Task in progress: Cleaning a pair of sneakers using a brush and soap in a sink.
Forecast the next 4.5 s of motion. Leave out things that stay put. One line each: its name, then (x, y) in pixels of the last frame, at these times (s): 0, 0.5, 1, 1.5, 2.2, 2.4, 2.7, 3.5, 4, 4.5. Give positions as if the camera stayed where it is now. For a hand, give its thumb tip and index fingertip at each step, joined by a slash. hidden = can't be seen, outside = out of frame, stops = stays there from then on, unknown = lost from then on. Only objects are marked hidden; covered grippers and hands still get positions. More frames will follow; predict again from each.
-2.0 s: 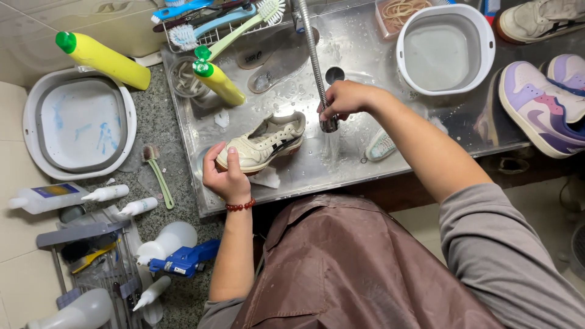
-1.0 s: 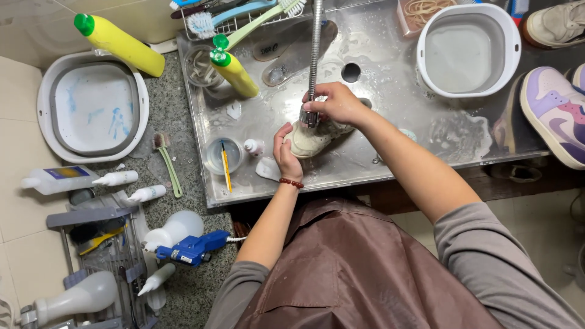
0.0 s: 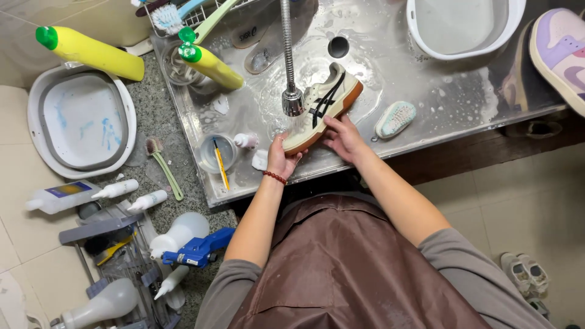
cream sneaker with black stripes and gum sole: (324, 110) (344, 99) (359, 91) (341, 93) (346, 96) (346, 96) (344, 98) (315, 118) (299, 120) (292, 118)
flexible chrome faucet with spray head: (288, 50) (292, 44) (333, 22) (319, 13) stops
left hand: (283, 133)/(297, 132) (298, 109)/(286, 94) (361, 71)/(350, 53) (322, 125)/(324, 84) (318, 131)/(333, 96) (317, 130)/(332, 97) (316, 133)/(329, 98) (303, 151)/(299, 120) (270, 146)/(266, 137) (269, 122)/(264, 113)
right hand: (328, 116)/(327, 107) (338, 106)/(343, 103) (343, 102)/(346, 98) (345, 106)/(346, 113) (360, 101)/(370, 89) (365, 109)/(372, 86) (358, 112)/(357, 100) (329, 81)/(333, 89) (302, 97)/(304, 95) (295, 109)/(295, 100)

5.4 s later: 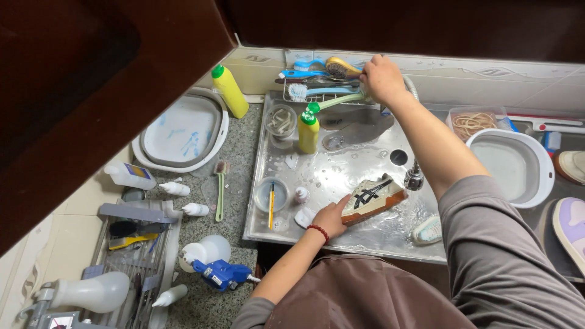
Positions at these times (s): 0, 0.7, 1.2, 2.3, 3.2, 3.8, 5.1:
cream sneaker with black stripes and gum sole: (373, 199) (387, 210) (395, 208) (390, 205) (364, 220) (365, 222) (369, 217)
palette knife with dark handle: hidden (440, 235) (438, 236) (439, 240) (426, 249) stops
left hand: (344, 228)/(349, 193) (357, 234)/(367, 201) (360, 232)/(375, 199) (363, 230)/(370, 195) (337, 232)/(340, 209) (339, 234)/(343, 211) (343, 230)/(345, 208)
right hand: (361, 76)/(366, 73) (452, 256)/(445, 242) (443, 249)/(447, 245) (447, 254)/(449, 254) (436, 263)/(437, 260) (440, 262)/(440, 254) (433, 257)/(435, 250)

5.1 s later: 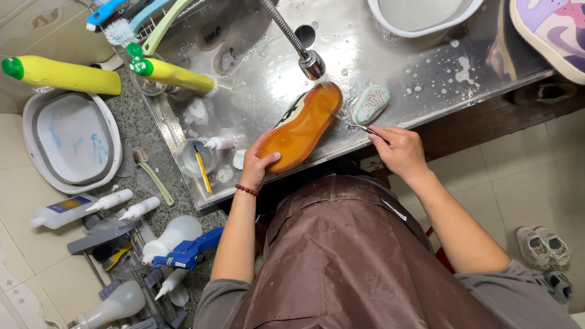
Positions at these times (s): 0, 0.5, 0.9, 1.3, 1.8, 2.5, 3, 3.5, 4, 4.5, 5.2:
cream sneaker with black stripes and gum sole: (300, 127) (299, 126) (297, 126) (297, 127) (298, 129) (301, 127) (308, 117) (311, 115) (308, 118) (304, 142) (304, 147)
palette knife with dark handle: (361, 127) (361, 124) (358, 125) (360, 124) (361, 117) (363, 118) (362, 119) (360, 119) (360, 117) (367, 107) (347, 99)
left hand: (278, 156)/(273, 130) (276, 155)/(273, 129) (276, 155)/(272, 130) (276, 156)/(271, 131) (276, 160)/(272, 134) (278, 158)/(273, 134) (285, 148)/(282, 124) (287, 148)/(284, 123) (285, 151)/(282, 126) (269, 164)/(275, 142) (275, 170)/(279, 147)
right hand: (371, 136)/(371, 127) (371, 133)/(372, 125) (369, 134)/(370, 126) (370, 133)/(371, 125) (373, 124)/(374, 117) (379, 129)/(380, 128) (377, 131)/(379, 127) (371, 131)/(371, 125) (369, 131)/(369, 123) (372, 127)/(374, 122) (339, 130)/(348, 113)

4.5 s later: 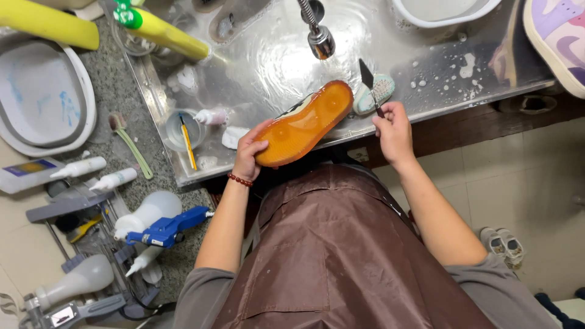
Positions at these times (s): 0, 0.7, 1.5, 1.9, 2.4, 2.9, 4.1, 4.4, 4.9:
palette knife with dark handle: (373, 93) (354, 83) (362, 120) (365, 121) (367, 122) (372, 119) (365, 113) stops
right hand: (375, 116)/(378, 110) (341, 115)/(353, 98) (377, 131)/(377, 122) (385, 132)/(380, 122) (387, 133)/(382, 123) (390, 122)/(387, 115) (394, 115)/(379, 110) stops

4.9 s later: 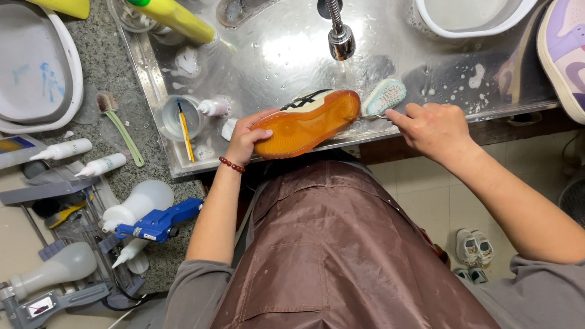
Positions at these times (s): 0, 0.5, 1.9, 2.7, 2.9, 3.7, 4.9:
cream sneaker with black stripes and gum sole: (305, 123) (306, 123) (309, 95) (352, 89) (371, 76) (392, 65) (372, 73)
palette knife with dark handle: (377, 116) (371, 118) (384, 83) (425, 29) (461, 22) (495, 29) (465, 29)
left hand: (267, 134)/(278, 112) (266, 134)/(279, 113) (272, 114)/(277, 90) (293, 83)/(311, 77) (305, 68)/(320, 64) (326, 46)/(329, 42) (301, 66)/(327, 64)
right hand: (405, 125)/(390, 117) (395, 127)/(386, 118) (389, 99)/(391, 89) (410, 57)/(409, 54) (438, 50)/(440, 47) (472, 56)/(464, 57) (436, 57)/(443, 47)

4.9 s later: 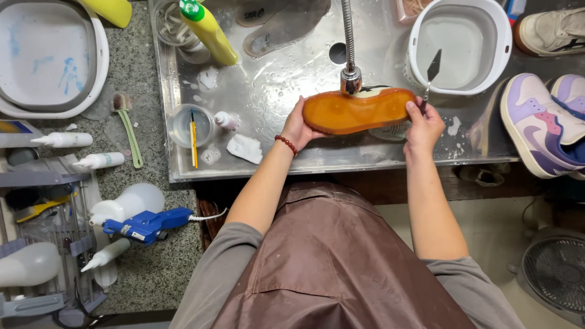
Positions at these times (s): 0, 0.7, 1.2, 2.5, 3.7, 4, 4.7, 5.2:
cream sneaker with black stripes and gum sole: (359, 110) (394, 98) (404, 108) (309, 107) (292, 122) (296, 122) (288, 133) (281, 133)
palette knife with dark handle: (430, 84) (478, 110) (493, 122) (378, 101) (351, 133) (345, 141) stops
left hand: (302, 97)/(323, 100) (331, 86)/(340, 89) (351, 93)/(350, 89) (274, 99)/(266, 79) (277, 121)/(254, 94) (281, 120)/(259, 92) (274, 139)/(250, 113) (271, 145)/(245, 120)
right hand: (409, 103)/(414, 96) (448, 118)/(455, 109) (454, 133)/(468, 120) (359, 130)/(363, 114) (334, 104)/(333, 96) (340, 102)/(339, 106) (336, 91)/(331, 101) (283, 52)/(294, 27)

